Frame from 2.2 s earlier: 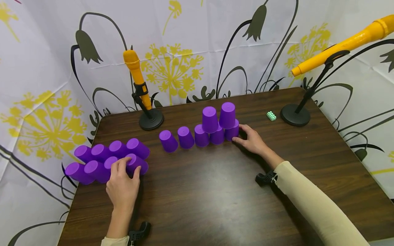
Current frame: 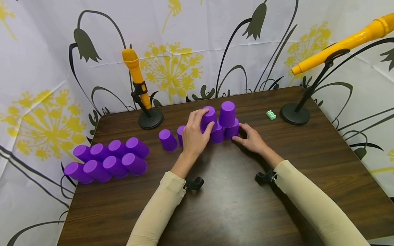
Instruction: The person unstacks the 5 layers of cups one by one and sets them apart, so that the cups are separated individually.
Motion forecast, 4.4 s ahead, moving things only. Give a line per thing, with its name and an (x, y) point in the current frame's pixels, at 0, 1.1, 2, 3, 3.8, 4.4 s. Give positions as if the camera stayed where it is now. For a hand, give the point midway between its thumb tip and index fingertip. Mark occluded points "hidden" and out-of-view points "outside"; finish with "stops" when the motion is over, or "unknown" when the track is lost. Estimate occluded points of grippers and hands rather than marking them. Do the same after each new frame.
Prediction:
purple plastic cup: (209, 119) (76, 187) (76, 193) (73, 191) stops
left hand: (203, 116) (71, 182) (64, 191) (140, 155) (222, 114) (220, 115)

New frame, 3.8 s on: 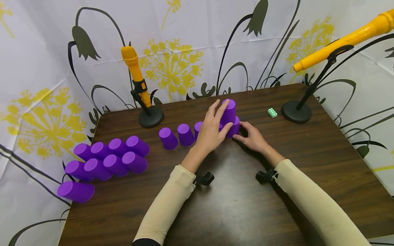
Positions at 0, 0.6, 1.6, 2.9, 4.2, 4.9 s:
purple plastic cup: (229, 112) (226, 115) (101, 187) (95, 188) stops
purple plastic cup: (168, 138) (168, 138) (168, 138) (168, 138) (170, 138) (152, 170)
left hand: (222, 113) (220, 113) (92, 183) (82, 179) (165, 133) (143, 165)

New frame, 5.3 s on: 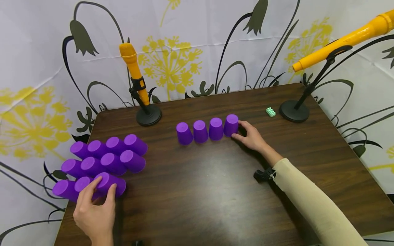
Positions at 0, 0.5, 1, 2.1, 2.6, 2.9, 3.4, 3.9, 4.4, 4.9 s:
purple plastic cup: (184, 133) (184, 133) (184, 133) (184, 133) (185, 133) (183, 143) (149, 171) (132, 180) stops
left hand: (104, 179) (105, 179) (103, 180) (177, 133) (178, 130) (176, 140) (141, 169) (124, 177) (122, 179) (143, 166)

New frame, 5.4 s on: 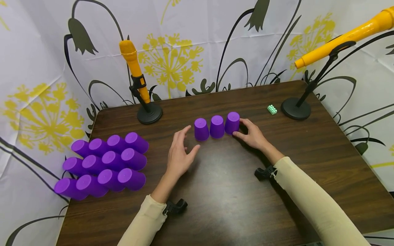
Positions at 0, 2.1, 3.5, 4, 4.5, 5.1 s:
purple plastic cup: (201, 129) (155, 156) stops
purple plastic cup: (217, 126) (217, 126) (217, 127) (212, 132) (177, 164) (155, 176)
left hand: (188, 136) (146, 152) (212, 127) (205, 130) (171, 161) (147, 175)

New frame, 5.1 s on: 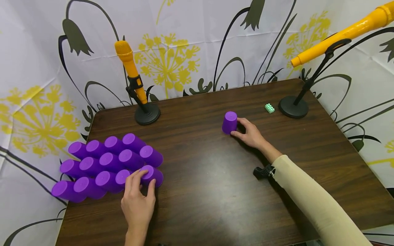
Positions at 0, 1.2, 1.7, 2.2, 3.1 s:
purple plastic cup: (230, 123) (199, 131) (166, 136) (153, 139) (154, 140)
right hand: (225, 126) (195, 133) (163, 138) (151, 141) (154, 141)

